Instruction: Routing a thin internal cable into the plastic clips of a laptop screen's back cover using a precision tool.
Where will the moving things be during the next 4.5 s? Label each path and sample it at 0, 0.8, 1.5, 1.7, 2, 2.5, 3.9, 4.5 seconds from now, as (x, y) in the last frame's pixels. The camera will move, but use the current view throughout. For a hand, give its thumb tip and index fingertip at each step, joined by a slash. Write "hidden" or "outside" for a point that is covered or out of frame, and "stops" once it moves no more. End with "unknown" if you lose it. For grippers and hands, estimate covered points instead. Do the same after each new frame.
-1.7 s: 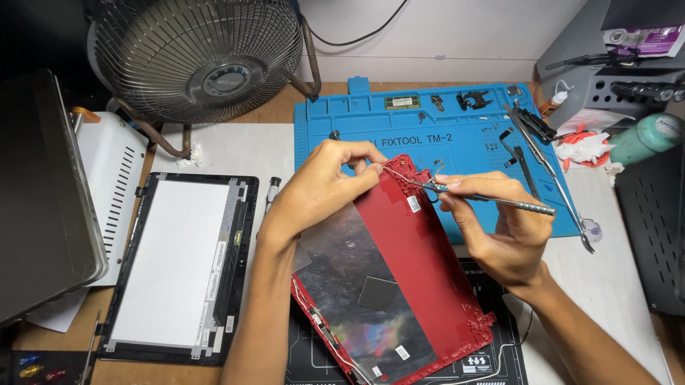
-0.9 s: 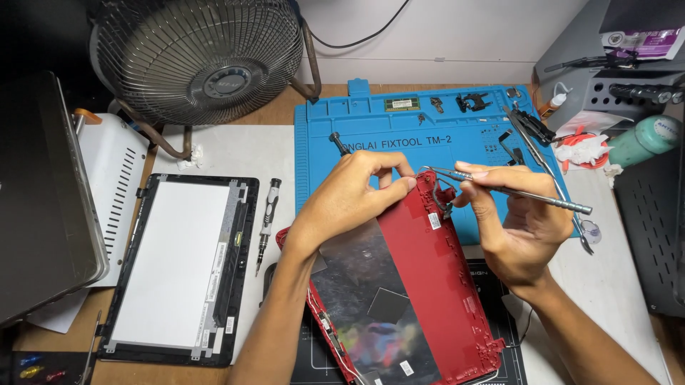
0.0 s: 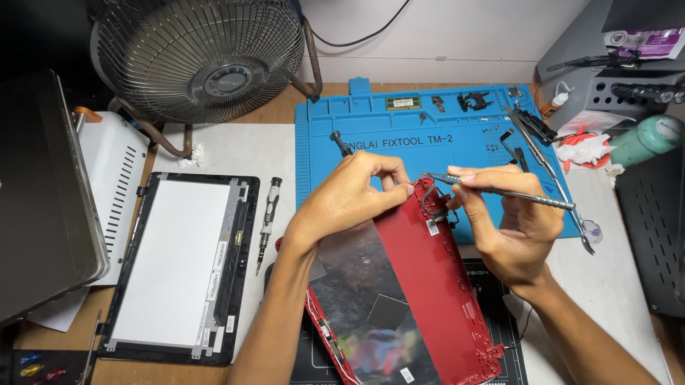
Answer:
red laptop screen back cover: (392, 297) (391, 297) (389, 297) (389, 297) (389, 296) (391, 299) (390, 297) (414, 277)
metal precision tweezers: (499, 190) (494, 194) (483, 197) (484, 197) (483, 198) (488, 201) (477, 203) (499, 171)
thin display cable with connectors: (430, 201) (427, 204) (423, 204) (423, 205) (424, 204) (423, 204) (420, 215) (426, 184)
left hand: (399, 190)/(401, 206) (396, 193)/(398, 206) (394, 191)/(394, 205) (396, 194)/(390, 203) (390, 193)/(395, 206) (395, 197)/(398, 207) (390, 191)/(392, 206) (398, 166)/(397, 178)
right hand: (457, 188)/(472, 184) (456, 194)/(469, 186) (450, 197)/(458, 189) (451, 197)/(460, 190) (448, 197)/(458, 192) (450, 195)/(455, 194) (441, 203)/(439, 200) (466, 173)/(471, 167)

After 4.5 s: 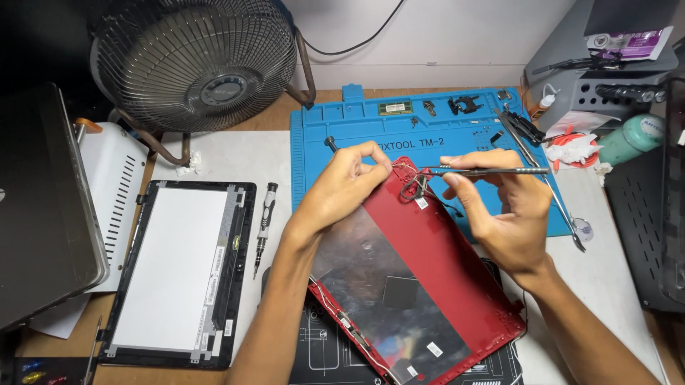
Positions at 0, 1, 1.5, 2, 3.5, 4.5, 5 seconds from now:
red laptop screen back cover: (405, 276) (434, 240) (430, 242) (428, 247) (425, 246) (431, 249) (432, 250)
metal precision tweezers: (482, 171) (500, 174) (472, 196) (454, 219) (433, 229) (408, 232) (412, 232)
thin display cable with connectors: (413, 185) (350, 186) (355, 204) (357, 211) (348, 242) (360, 247) (361, 247)
left hand: (388, 169)/(387, 181) (323, 199)/(338, 199) (318, 218)/(332, 207) (319, 228)/(332, 215) (320, 224)/(333, 218) (325, 231)/(339, 221) (330, 230)/(339, 225)
right hand: (450, 174)/(454, 167) (459, 181)/(466, 171) (438, 201)/(444, 190) (420, 222)/(423, 212) (403, 244)/(405, 229) (389, 241)/(392, 229) (390, 240)/(394, 228)

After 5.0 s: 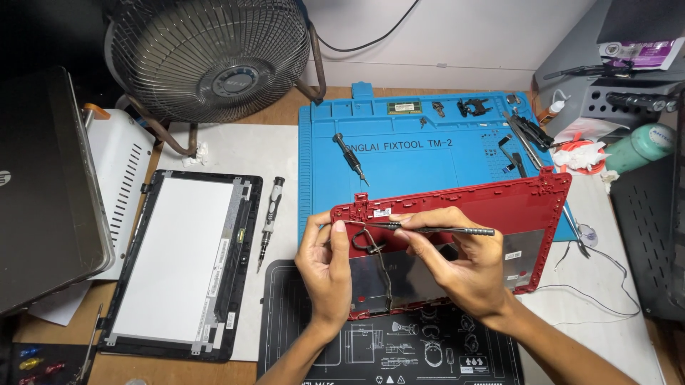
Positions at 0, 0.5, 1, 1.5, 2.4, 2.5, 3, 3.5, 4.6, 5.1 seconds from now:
left hand: (339, 223)/(348, 219) (343, 223)/(346, 232) (340, 224)/(343, 235) (348, 225)/(346, 227) (353, 228)/(350, 212) (353, 228)/(350, 211) (352, 226)/(348, 211) (351, 228)/(348, 211) (353, 226)/(348, 213) (357, 226)/(348, 213)

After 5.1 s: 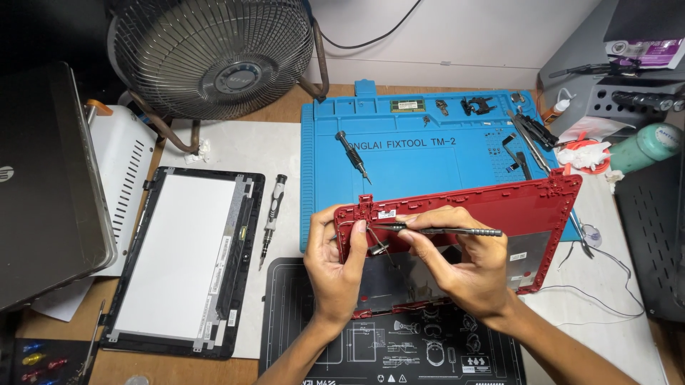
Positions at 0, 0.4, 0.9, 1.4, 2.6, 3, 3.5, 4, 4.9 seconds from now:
red laptop screen back cover: (447, 246) (446, 246) (441, 245) (438, 259) (450, 277) (454, 283) (455, 285) (456, 287) (460, 278)
metal precision tweezers: (436, 229) (438, 235) (409, 244) (403, 262) (434, 242) (440, 225) (439, 216) (440, 218) (455, 207)
thin display cable with connectors: (377, 243) (375, 242) (372, 236) (372, 229) (393, 226) (400, 221) (404, 225) (405, 227) (415, 217)
left hand: (360, 225)/(351, 211) (360, 223)/(351, 212) (353, 213)/(342, 211) (355, 216)/(347, 207) (372, 219)/(374, 203) (379, 224)/(382, 207) (384, 225)/(386, 209) (392, 227)/(391, 215) (401, 214)/(397, 210)
right hand: (405, 235)/(413, 222) (405, 247)/(411, 228) (412, 256)/(394, 245) (403, 262)/(387, 242) (402, 230)/(407, 229) (411, 210)/(411, 210) (414, 204)/(412, 204) (413, 205)/(410, 202) (424, 192)/(424, 192)

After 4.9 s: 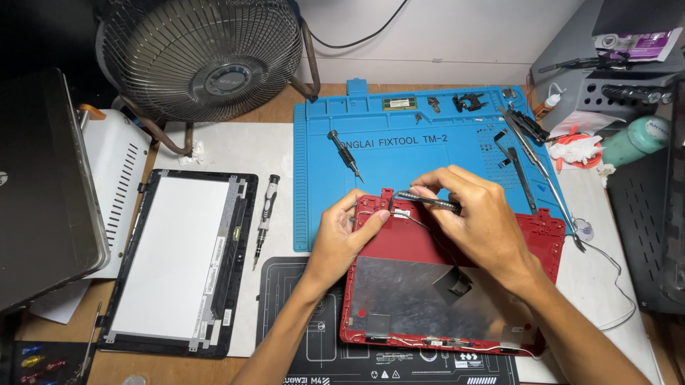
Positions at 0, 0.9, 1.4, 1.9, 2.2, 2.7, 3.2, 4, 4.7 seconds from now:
red laptop screen back cover: (451, 274) (447, 259) (448, 260) (445, 262) (448, 260) (433, 272) (428, 273) stops
metal precision tweezers: (444, 203) (463, 197) (469, 200) (469, 205) (467, 204) (463, 208) (459, 208) stops
thin display cable with connectors: (405, 215) (420, 194) (421, 200) (420, 201) (420, 198) (416, 204) (412, 206) stops
left hand: (391, 212)/(388, 208) (400, 186)/(406, 181) (400, 188)/(406, 184) (403, 193)/(406, 189) (406, 186)/(405, 189) (402, 191)/(407, 192) (397, 194)/(398, 199) (392, 195)/(399, 201) (385, 201)/(396, 206)
right hand: (413, 190)/(413, 189) (440, 179)/(437, 177) (435, 190)/(429, 177) (431, 191)/(427, 174) (428, 191)/(424, 173) (427, 194)/(423, 178) (424, 196)/(419, 181) (427, 197)/(421, 185) (422, 205)/(418, 198)

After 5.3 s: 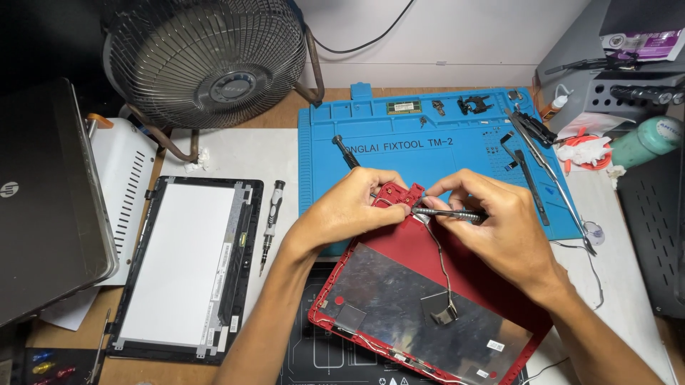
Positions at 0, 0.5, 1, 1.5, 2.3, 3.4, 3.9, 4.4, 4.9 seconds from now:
red laptop screen back cover: (439, 288) (440, 287) (441, 289) (441, 286) (442, 287) (442, 292) (442, 294) (436, 287) (416, 260)
thin display cable with connectors: (422, 218) (423, 218) (423, 220) (422, 219) (422, 222) (421, 225) (418, 228) (415, 219) (394, 196)
left hand: (402, 211)/(404, 216) (407, 212)/(404, 217) (416, 211)/(414, 215) (415, 208)/(412, 210) (413, 210)/(410, 214) (415, 206)/(403, 212) (420, 205)/(414, 212) (416, 193)/(411, 202) (388, 162)/(385, 172)
right hand: (426, 206)/(431, 203) (430, 204)/(435, 206) (428, 203)/(430, 203) (426, 210)/(426, 205) (427, 206)/(427, 203) (439, 212)/(436, 211) (431, 214)/(429, 209) (444, 213)/(420, 191) (424, 218)/(429, 220)

